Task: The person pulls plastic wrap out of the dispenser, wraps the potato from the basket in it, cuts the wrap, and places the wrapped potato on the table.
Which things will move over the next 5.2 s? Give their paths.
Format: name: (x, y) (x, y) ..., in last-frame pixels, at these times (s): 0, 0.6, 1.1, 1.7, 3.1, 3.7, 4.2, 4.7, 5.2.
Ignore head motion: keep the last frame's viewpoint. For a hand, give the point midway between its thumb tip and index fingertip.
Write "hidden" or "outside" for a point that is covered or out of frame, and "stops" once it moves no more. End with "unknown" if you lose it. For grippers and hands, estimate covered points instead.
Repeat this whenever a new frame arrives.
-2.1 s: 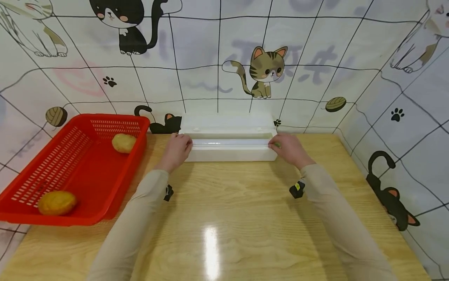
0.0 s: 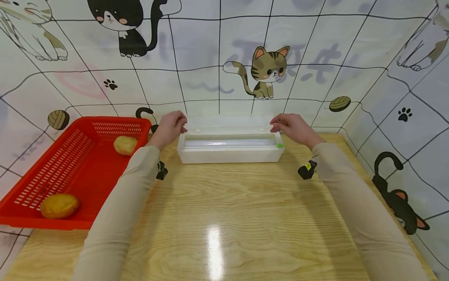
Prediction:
clear plastic wrap sheet: (229, 133) (229, 129) (230, 125) (231, 121) (232, 107) (233, 101) (233, 103) (233, 113) (234, 168)
left hand: (189, 123) (186, 113) (184, 106) (182, 96) (175, 64) (172, 50) (169, 50) (161, 76) (169, 181)
right hand: (276, 125) (279, 117) (284, 108) (289, 101) (301, 68) (308, 54) (308, 53) (320, 85) (314, 186)

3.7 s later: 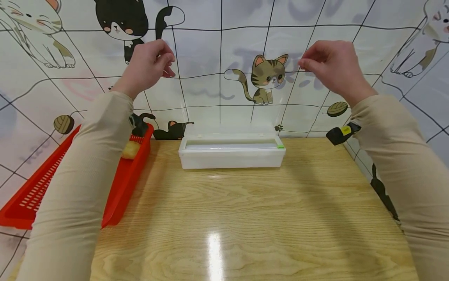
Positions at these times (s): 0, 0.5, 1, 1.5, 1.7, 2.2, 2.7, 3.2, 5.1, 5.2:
clear plastic wrap sheet: (234, 106) (234, 108) (234, 117) (235, 170) (235, 191) (233, 198) stops
left hand: (176, 58) (173, 58) (166, 82) (172, 183) (174, 220) (184, 246) (183, 247) (179, 250) (127, 143) (134, 145)
right hand: (304, 62) (304, 61) (316, 91) (312, 187) (308, 223) (293, 245) (291, 247) (291, 241) stops

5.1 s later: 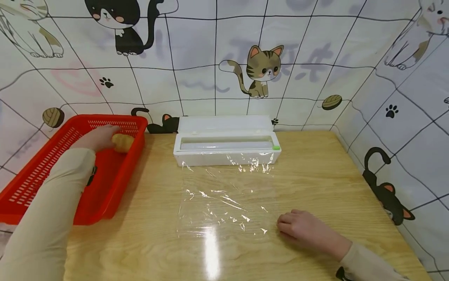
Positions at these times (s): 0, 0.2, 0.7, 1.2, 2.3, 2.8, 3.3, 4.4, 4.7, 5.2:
pale yellow potato: (123, 143) (124, 143) (123, 143) hidden (152, 142) (208, 184) (229, 195) (235, 204) stops
left hand: (121, 137) (128, 140) (132, 142) unknown

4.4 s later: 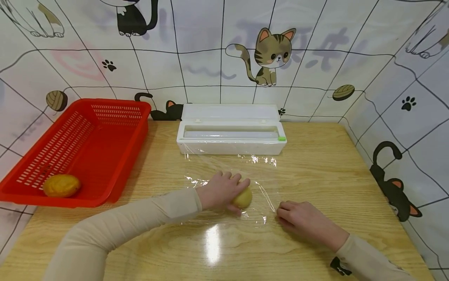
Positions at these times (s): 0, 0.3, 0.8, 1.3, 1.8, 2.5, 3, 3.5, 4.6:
clear plastic wrap sheet: (232, 185) (231, 185) (232, 185) (232, 185) (232, 185) (231, 180) (233, 177) stops
pale yellow potato: (239, 196) (237, 197) (238, 194) (238, 194) (237, 195) (235, 186) stops
left hand: (248, 200) (245, 198) (242, 195) (243, 197) (243, 196) (212, 218) (202, 217) (199, 210) (198, 184)
right hand: (283, 221) (282, 220) (282, 221) (283, 220) (283, 220) (281, 211) (284, 197) (285, 192) (280, 185)

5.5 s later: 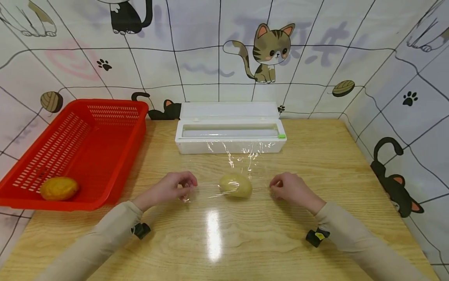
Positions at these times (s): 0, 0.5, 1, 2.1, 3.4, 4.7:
left hand: (197, 189) (197, 189) (196, 190) (193, 194) (238, 179) (232, 187)
right hand: (274, 189) (273, 192) (271, 193) (284, 183) (278, 180) (241, 184)

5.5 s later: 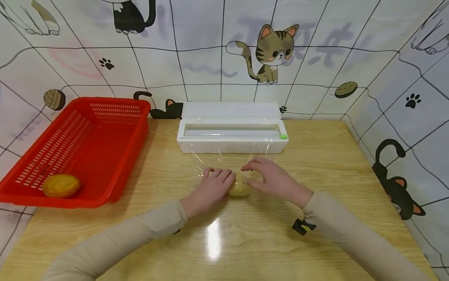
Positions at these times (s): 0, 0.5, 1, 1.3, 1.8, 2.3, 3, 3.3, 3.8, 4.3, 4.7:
clear plastic wrap sheet: (234, 168) (234, 165) (234, 163) (235, 165) (233, 163) (232, 160) (234, 155) (235, 155) (238, 157) (242, 158) (228, 158)
pale yellow potato: (237, 183) (236, 178) (235, 173) (235, 170) (233, 167) (232, 162) (234, 157) (235, 157) (237, 157) (239, 159) (231, 154)
left hand: (232, 185) (232, 182) (233, 177) (231, 173) (230, 165) (230, 160) (231, 155) (234, 155) (234, 156) (244, 150) (281, 141)
right hand: (245, 176) (245, 182) (243, 175) (242, 170) (241, 164) (241, 163) (244, 158) (247, 158) (281, 140) stops

